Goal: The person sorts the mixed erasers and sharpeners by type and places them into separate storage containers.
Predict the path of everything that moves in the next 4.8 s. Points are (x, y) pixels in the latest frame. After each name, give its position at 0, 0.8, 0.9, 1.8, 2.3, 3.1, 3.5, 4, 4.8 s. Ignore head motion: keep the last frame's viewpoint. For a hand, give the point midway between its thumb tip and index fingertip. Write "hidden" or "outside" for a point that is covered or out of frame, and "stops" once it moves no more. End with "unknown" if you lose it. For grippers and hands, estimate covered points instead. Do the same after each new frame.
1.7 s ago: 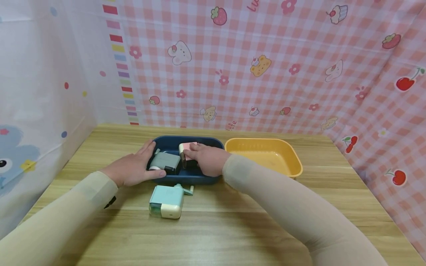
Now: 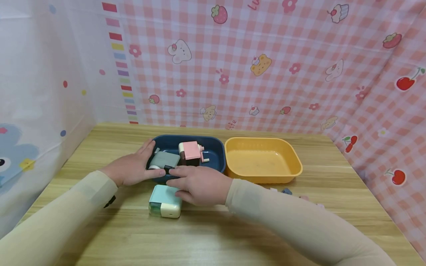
light blue and cream pencil sharpener: (166, 201) (166, 201) (166, 201) (165, 201) (165, 201) (165, 199) (169, 197) (177, 198) (184, 197)
right hand: (173, 187) (172, 207) (172, 206) (171, 206) (170, 206) (168, 205) (172, 202) (178, 201) (187, 203)

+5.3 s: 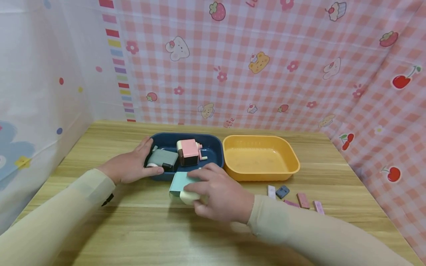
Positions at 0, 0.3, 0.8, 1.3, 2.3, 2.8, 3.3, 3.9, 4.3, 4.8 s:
light blue and cream pencil sharpener: (186, 188) (190, 176) (197, 163) (202, 156) (203, 159) (202, 162) stops
right hand: (189, 193) (193, 184) (200, 169) (203, 161) (202, 163) (201, 165) stops

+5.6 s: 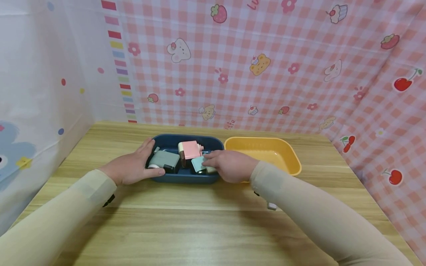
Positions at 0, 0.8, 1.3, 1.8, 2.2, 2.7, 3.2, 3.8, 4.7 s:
right hand: (206, 165) (220, 154) (235, 150) (252, 148) (265, 149) (277, 150) (281, 152) unknown

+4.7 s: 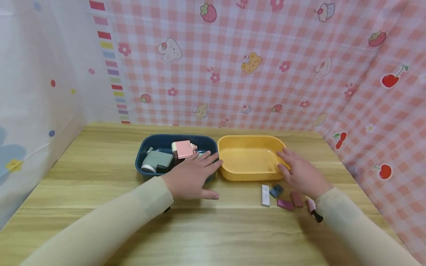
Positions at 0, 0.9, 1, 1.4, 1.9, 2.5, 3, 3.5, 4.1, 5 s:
right hand: (273, 158) (261, 185) (258, 191) (255, 198) (258, 197) (256, 198) (257, 197) (257, 198) stops

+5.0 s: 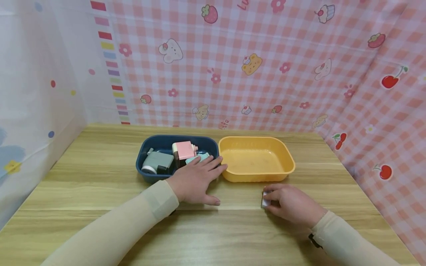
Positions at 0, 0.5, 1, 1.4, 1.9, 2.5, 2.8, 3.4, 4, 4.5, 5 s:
white rectangular eraser: (266, 197) (264, 190) (263, 183) (262, 179) (260, 167) (254, 160) (251, 157) (243, 155) (237, 155) (236, 156) (233, 157)
right hand: (261, 200) (260, 195) (259, 189) (257, 185) (255, 174) (250, 168) (245, 165) (238, 163) (232, 163) (230, 163) (228, 164)

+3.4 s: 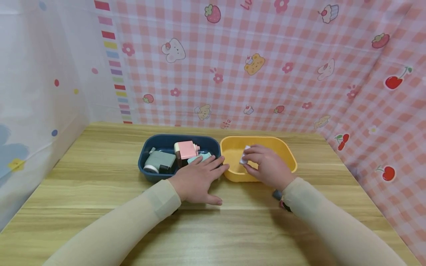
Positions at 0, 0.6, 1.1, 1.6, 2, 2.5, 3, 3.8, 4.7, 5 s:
white rectangular eraser: (245, 155) (239, 155) (238, 156) (235, 157) (235, 157) (236, 166) stops
right hand: (240, 163) (234, 163) (232, 163) (230, 164) (229, 164) (230, 163) (230, 162) (239, 166) (270, 180) (273, 183)

